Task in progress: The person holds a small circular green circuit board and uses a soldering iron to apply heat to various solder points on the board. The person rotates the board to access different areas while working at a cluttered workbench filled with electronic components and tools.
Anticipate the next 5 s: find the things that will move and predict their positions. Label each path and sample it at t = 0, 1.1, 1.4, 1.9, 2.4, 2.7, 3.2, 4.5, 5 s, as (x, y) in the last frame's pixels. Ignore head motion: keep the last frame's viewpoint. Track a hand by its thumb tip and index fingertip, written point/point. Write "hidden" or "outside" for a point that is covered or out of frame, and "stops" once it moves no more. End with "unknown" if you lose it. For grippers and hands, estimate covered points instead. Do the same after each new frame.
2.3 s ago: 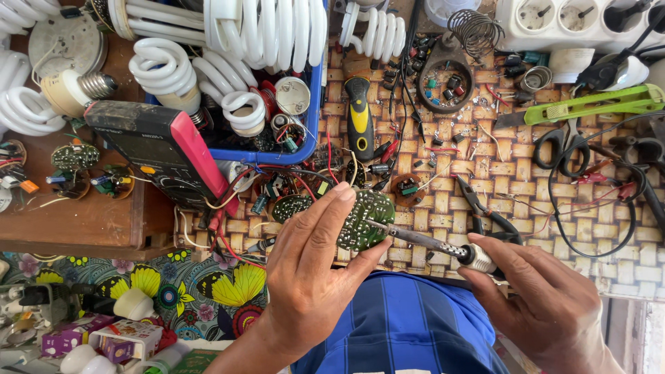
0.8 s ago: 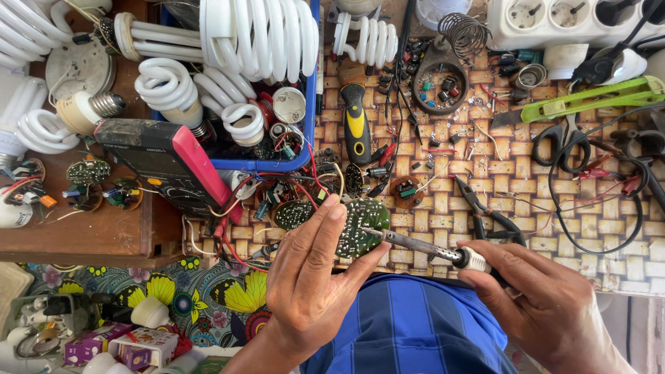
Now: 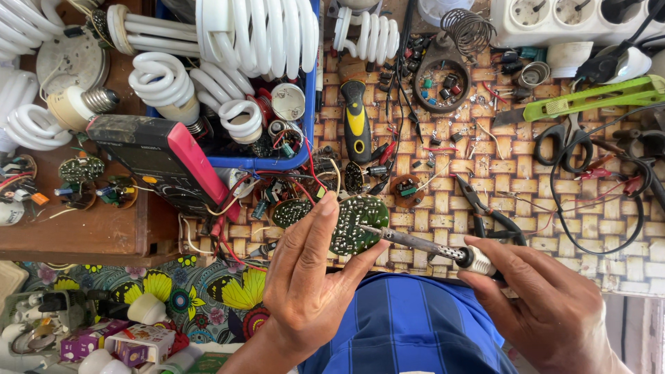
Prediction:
right hand: (465, 270)/(473, 243) (465, 270)/(478, 243) (464, 274)/(477, 245) (465, 271)/(476, 244) (477, 263)/(487, 239) (463, 268)/(473, 245) stops

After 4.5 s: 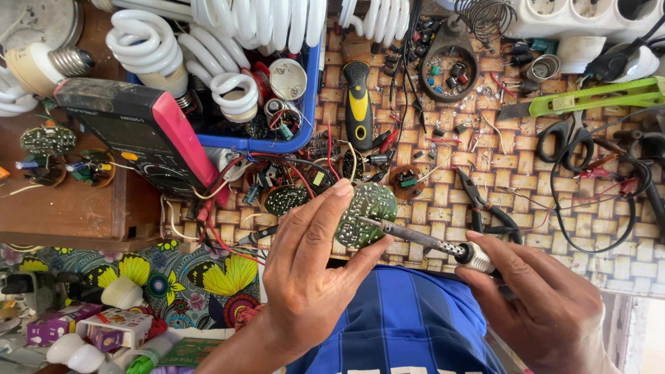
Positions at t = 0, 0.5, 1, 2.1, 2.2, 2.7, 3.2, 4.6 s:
right hand: (463, 263)/(474, 238) (461, 262)/(476, 237) (466, 262)/(476, 236) (467, 266)/(483, 241) stops

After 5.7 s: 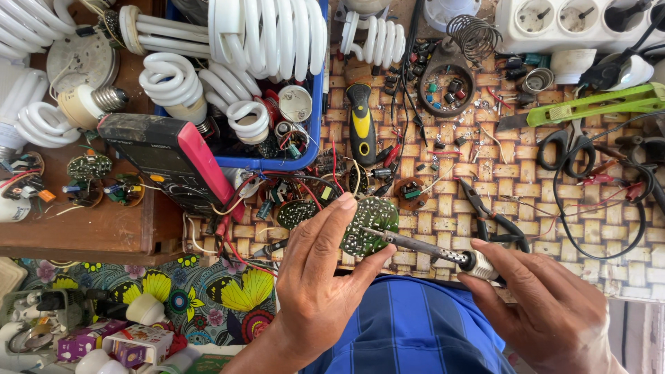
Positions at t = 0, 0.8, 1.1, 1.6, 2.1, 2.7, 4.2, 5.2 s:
soldering iron: (468, 261) (468, 261) (468, 260) (483, 256) (485, 252) (477, 251) (472, 263) (472, 266)
left hand: (393, 243)/(350, 208) (393, 244)/(350, 210) (392, 243)/(349, 207) (396, 258)/(348, 207) (394, 262)/(344, 201) (382, 237)/(342, 205) (383, 243)/(335, 211) (384, 248)/(330, 222)
right hand: (462, 271)/(478, 247) (462, 271)/(480, 247) (463, 270)/(481, 248) (480, 264)/(494, 240) (483, 263)/(493, 239) (477, 259)/(487, 238) (473, 273)/(482, 250) (470, 278)/(481, 249)

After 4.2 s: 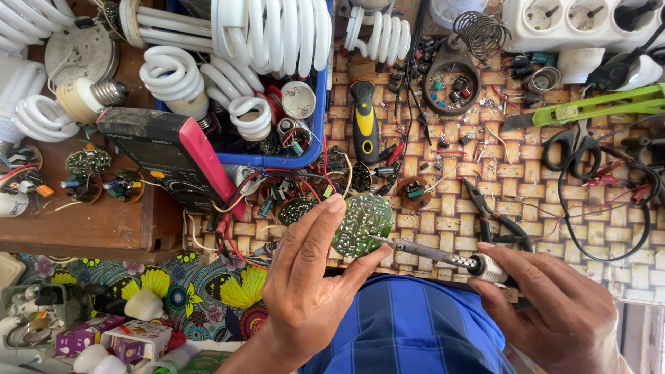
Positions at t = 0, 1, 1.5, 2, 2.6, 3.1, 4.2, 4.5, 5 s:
round green circuit board: (362, 224) (363, 230) (360, 230) (362, 231) (361, 230) (360, 229) (396, 239) (418, 238) (407, 238)
soldering iron: (476, 265) (475, 267) (480, 269) (474, 268) (471, 265) (470, 265) (481, 252) (464, 222) (451, 218)
left hand: (387, 244)/(339, 211) (387, 249)/(333, 223) (388, 247)/(329, 228) (389, 247)/(333, 227) (390, 248)/(331, 225) (388, 247)/(331, 224) (425, 266)/(366, 226) (443, 281)/(394, 229) (424, 263)/(402, 207)
right hand: (476, 275)/(486, 251) (473, 280)/(485, 251) (477, 284)/(490, 250) (474, 281)/(486, 250) (474, 282)/(480, 251) (473, 282)/(476, 249) (458, 272)/(468, 245) (445, 244)/(446, 226) (438, 243)/(434, 227)

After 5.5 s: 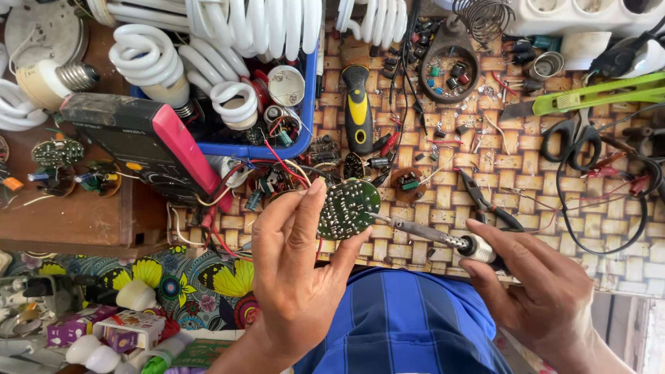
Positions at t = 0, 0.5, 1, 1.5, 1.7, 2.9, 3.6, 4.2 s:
right hand: (467, 260)/(477, 227) (460, 262)/(464, 231) (458, 260)/(464, 232) (455, 258)/(468, 232) (455, 258)/(468, 233) (457, 259)/(472, 235) stops

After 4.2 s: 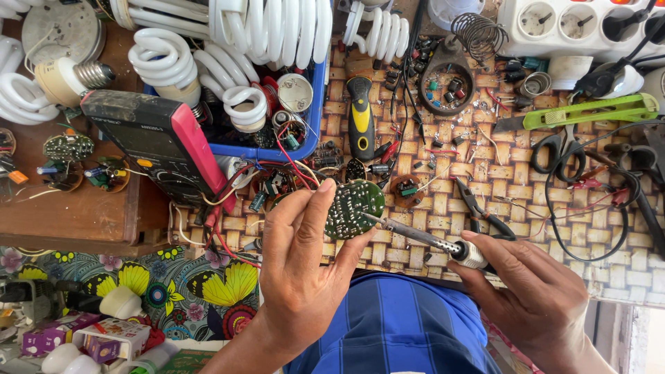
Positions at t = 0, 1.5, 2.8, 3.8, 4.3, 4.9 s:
left hand: (372, 228)/(325, 189) (375, 235)/(336, 194) (373, 231)/(326, 190) (376, 228)/(330, 189) (381, 232)/(329, 196) (388, 233)/(326, 207)

